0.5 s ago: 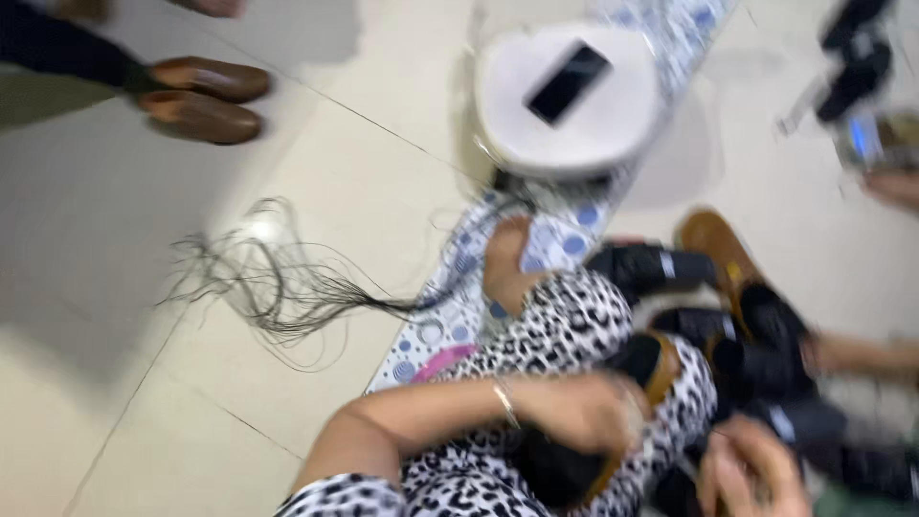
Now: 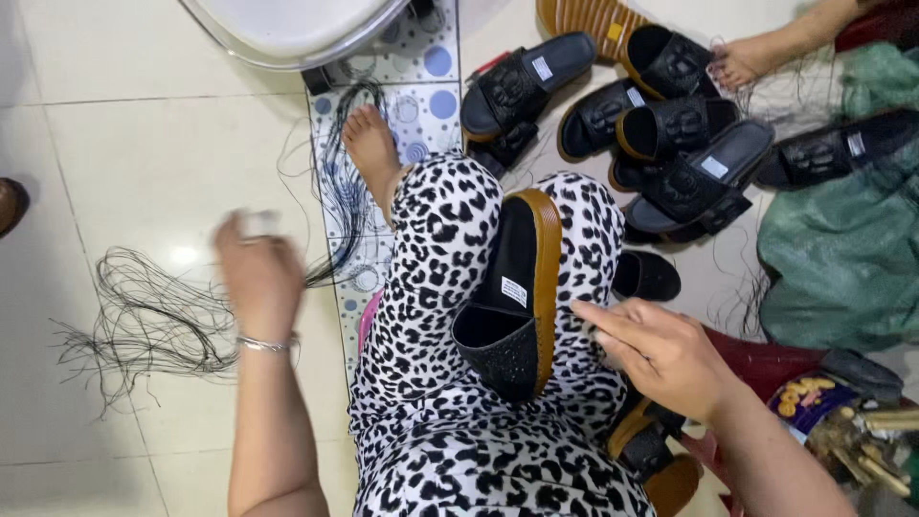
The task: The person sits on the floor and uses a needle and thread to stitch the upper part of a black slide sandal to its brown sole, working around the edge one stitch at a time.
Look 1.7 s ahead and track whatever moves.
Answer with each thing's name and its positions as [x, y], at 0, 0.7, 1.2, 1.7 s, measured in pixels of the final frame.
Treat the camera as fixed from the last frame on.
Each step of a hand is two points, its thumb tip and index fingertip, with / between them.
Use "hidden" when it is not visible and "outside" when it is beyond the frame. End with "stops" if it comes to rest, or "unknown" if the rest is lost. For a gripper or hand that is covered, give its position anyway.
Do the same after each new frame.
left hand: [291, 239]/[265, 227] [525, 348]/[523, 254] [515, 358]/[505, 358] [520, 343]/[511, 342]
right hand: [602, 332]/[578, 301] [549, 314]/[536, 298] [548, 315]/[541, 273] [543, 318]/[538, 276]

